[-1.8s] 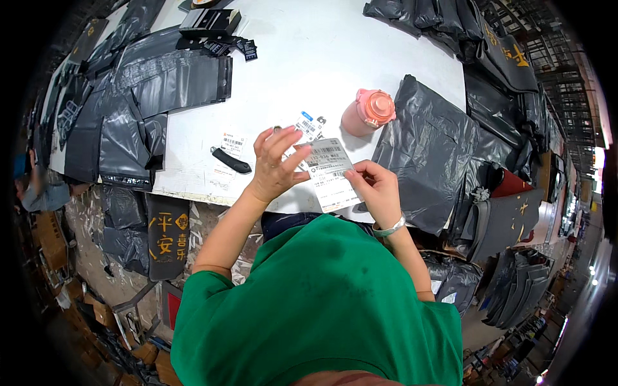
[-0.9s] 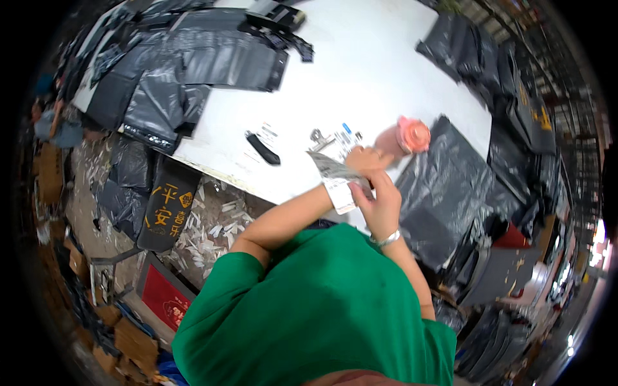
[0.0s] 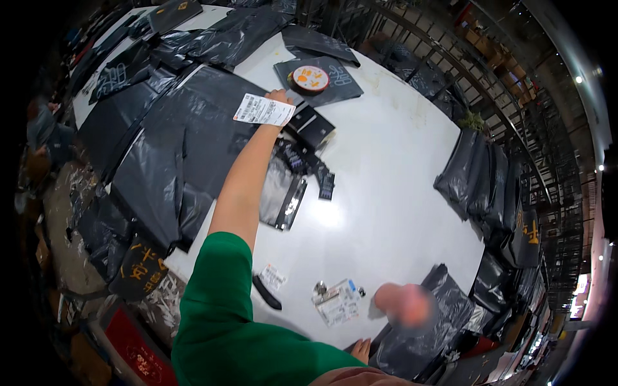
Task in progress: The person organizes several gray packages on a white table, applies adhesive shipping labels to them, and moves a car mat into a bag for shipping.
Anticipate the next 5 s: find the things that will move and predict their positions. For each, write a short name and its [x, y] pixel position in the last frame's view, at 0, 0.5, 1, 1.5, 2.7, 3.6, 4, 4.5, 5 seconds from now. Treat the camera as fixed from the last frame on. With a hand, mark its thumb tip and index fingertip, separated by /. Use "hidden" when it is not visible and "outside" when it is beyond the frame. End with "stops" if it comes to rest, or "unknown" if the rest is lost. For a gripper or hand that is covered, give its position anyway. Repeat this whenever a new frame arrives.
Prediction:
white shipping label: [264, 111] [283, 81] [298, 86] [259, 207] [240, 317] [239, 313] [244, 288] [249, 262] [268, 145]
stack of round printed coasters: [310, 81] [309, 82] [333, 74] [370, 207] [342, 322] [321, 320] [340, 304] [332, 267] [343, 223]
white coaster with orange characters: [310, 78] [308, 80] [333, 73] hidden hidden hidden [330, 277] [326, 257] [337, 150]
left hand: [295, 101]/[287, 94] [308, 80]/[291, 76] [320, 78]/[319, 73] [335, 204]/[356, 203] [306, 300]/[305, 304] [303, 295]/[296, 290] [311, 289]/[316, 268] [309, 250]/[312, 234] [318, 129]/[320, 124]
right hand: [341, 352]/[361, 339] [364, 340]/[381, 328] [359, 340]/[374, 330] [342, 343]/[350, 338] [355, 344]/[371, 340] [337, 339]/[338, 342] [368, 319]/[382, 301] [367, 277]/[355, 264] [356, 240]/[356, 231]

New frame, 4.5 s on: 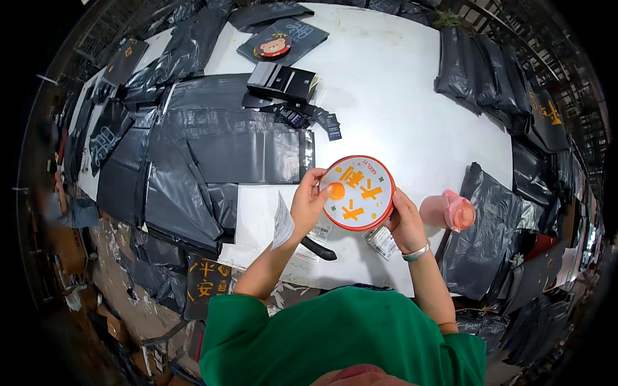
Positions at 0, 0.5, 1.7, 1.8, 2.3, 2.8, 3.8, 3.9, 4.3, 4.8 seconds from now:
white shipping label: [282, 222] [257, 116] [228, 66] [246, 121] [345, 276] [440, 268] [555, 224] [581, 224] [493, 236] [469, 268]
gray plastic package: [480, 230] [480, 230] [480, 230] [480, 230] [480, 230] [480, 230] [537, 244] [537, 257] [483, 243] [485, 242]
stack of round printed coasters: [358, 195] [351, 136] [361, 162] [363, 163] [460, 290] [493, 294] [528, 319] [523, 328] [514, 326] [514, 237]
white coaster with orange characters: [356, 192] [327, 95] [271, 42] stops
round bear coaster: hidden hidden [291, 28] [326, 77] [422, 265] [468, 283] [517, 314] [514, 325] [505, 323] [501, 219]
left hand: [331, 188]/[329, 173] [294, 81]/[294, 76] [272, 37]/[273, 36] [300, 93]/[303, 84] [403, 258]/[411, 218] [469, 271]/[468, 252] [551, 244]/[568, 224] [560, 255]/[573, 254] [494, 262]/[500, 248] [486, 269]/[485, 266]
right hand: [396, 192]/[382, 185] [375, 163]/[373, 156] [381, 186]/[377, 180] [383, 186]/[378, 178] [435, 286]/[429, 266] [467, 292]/[462, 287] [511, 319]/[511, 313] [508, 328]/[509, 322] [500, 327]/[501, 320] [502, 229]/[496, 226]

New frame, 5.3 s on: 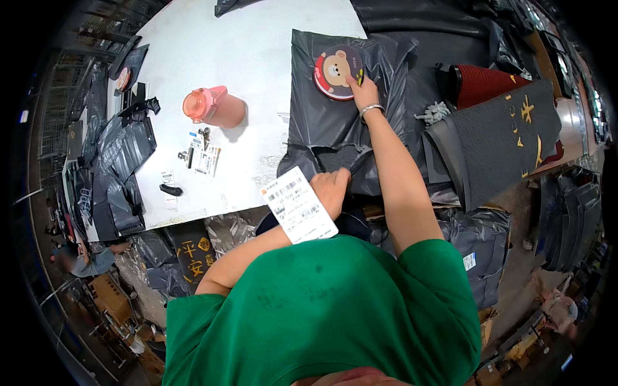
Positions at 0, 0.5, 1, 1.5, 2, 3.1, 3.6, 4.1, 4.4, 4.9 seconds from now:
white shipping label: [298, 207] [291, 135] [277, 143] [274, 155] [282, 155] [288, 142] [295, 168] [353, 142] stops
gray plastic package: [346, 111] [353, 109] [351, 111] [352, 112] [353, 110] [359, 111] [349, 109] stops
stack of round printed coasters: [339, 72] [352, 168] [348, 148] [348, 150] [348, 150] hidden hidden hidden hidden hidden
round bear coaster: [340, 70] [361, 164] [355, 144] [349, 148] hidden hidden hidden hidden hidden hidden
left hand: [340, 180]/[341, 176] [333, 127]/[333, 118] [328, 140]/[327, 131] [318, 150]/[319, 142] [321, 144]/[323, 139] [322, 126]/[318, 119] [344, 154]/[346, 141] [338, 176]/[349, 167] [361, 171]/[362, 136] [348, 164]/[343, 132]
right hand: [347, 77]/[352, 78] [374, 172]/[371, 166] [351, 157]/[356, 150] [383, 163]/[384, 151] [393, 157]/[397, 155] [414, 118]/[417, 116] [323, 145]/[322, 140] [381, 145]/[379, 142] [376, 146]/[379, 141] [353, 160]/[371, 132]

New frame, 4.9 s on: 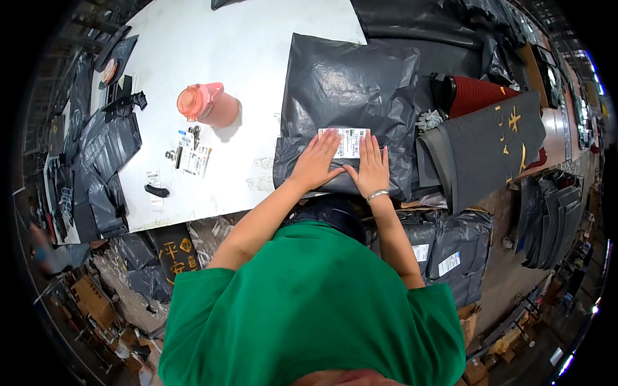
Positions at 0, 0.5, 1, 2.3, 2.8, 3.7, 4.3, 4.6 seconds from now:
gray plastic package: [350, 114] [350, 114] [348, 118] [405, 21] hidden hidden hidden hidden
black utility knife: [155, 191] [155, 191] [155, 191] [155, 191] [155, 191] [155, 191] [165, 184] [179, 176]
stack of white shipping labels: [154, 188] [154, 188] [154, 188] [154, 188] [154, 188] [154, 188] [163, 181] [139, 204]
left hand: [342, 168]/[339, 136] [322, 160]/[309, 128] [304, 106]/[283, 102] [352, 7]/outside [126, 117]/[121, 106] [175, 226]/[175, 222] [171, 189]/[173, 189] [152, 212]/[156, 207]
right hand: [347, 165]/[366, 137] [360, 149]/[369, 126] [397, 183]/[402, 181] [371, 147]/[372, 130] unknown

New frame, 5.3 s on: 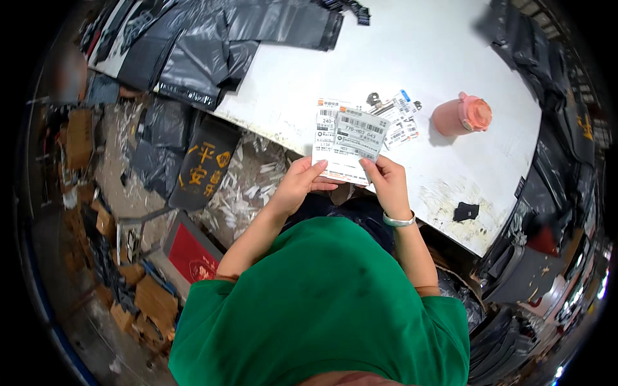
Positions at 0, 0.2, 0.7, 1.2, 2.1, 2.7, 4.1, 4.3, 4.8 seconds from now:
stack of white shipping labels: [346, 143] [327, 160] [269, 212] [258, 247] [288, 266] [289, 266] [231, 237] [226, 260] [258, 290]
small gray plastic package: hidden hidden hidden [325, 154] [325, 154] [325, 146] [280, 227] [268, 243] [279, 264]
large gray plastic package: hidden hidden hidden hidden [257, 126] [257, 126] [257, 126] [257, 126] [286, 97]
left hand: [324, 161]/[335, 162] [311, 182]/[314, 174] [252, 224]/[265, 220] [257, 262]/[266, 263] [290, 275]/[292, 286] [290, 276]/[291, 284] [241, 240]/[252, 244] [237, 263]/[248, 262] [266, 293]/[271, 298]
right hand: [364, 162]/[360, 159] [360, 175]/[352, 171] [296, 225]/[296, 219] [267, 256]/[272, 254] [376, 166]/[379, 177] [364, 161]/[374, 163] [289, 270]/[294, 274] [290, 244]/[298, 251] [321, 106]/[327, 114]

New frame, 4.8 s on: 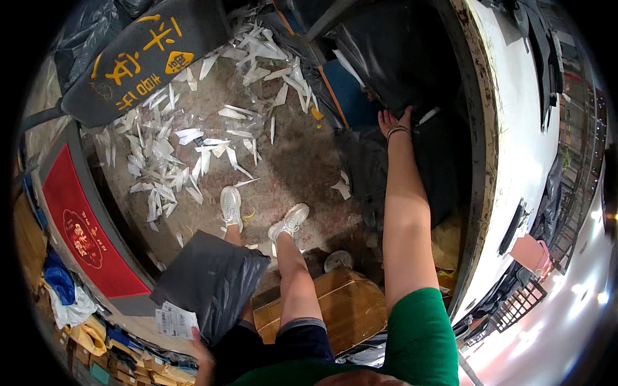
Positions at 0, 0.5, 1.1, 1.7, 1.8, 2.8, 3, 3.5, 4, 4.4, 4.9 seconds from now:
stack of white shipping labels: [178, 320] [183, 307] [150, 324] [76, 306] hidden [486, 79] [400, 46] [148, 201] [317, 296] [313, 252] [253, 313]
small gray plastic package: [212, 283] [219, 273] [207, 296] [137, 274] [109, 256] hidden hidden hidden hidden hidden hidden
large gray plastic package: [391, 58] [421, 54] [320, 381] hidden hidden [533, 132] [533, 132] hidden hidden hidden hidden
platform cart with red mat: [83, 237] [83, 237] [83, 237] [83, 237] [83, 237] [83, 237] [83, 237] [83, 237] [127, 246] [128, 242] [132, 253]
left hand: [192, 329]/[192, 327] [200, 322]/[201, 321] [158, 327]/[168, 320] [83, 299]/[93, 288] unknown
right hand: [412, 107]/[393, 114] [453, 107]/[444, 100] [349, 306]/[348, 315] unknown

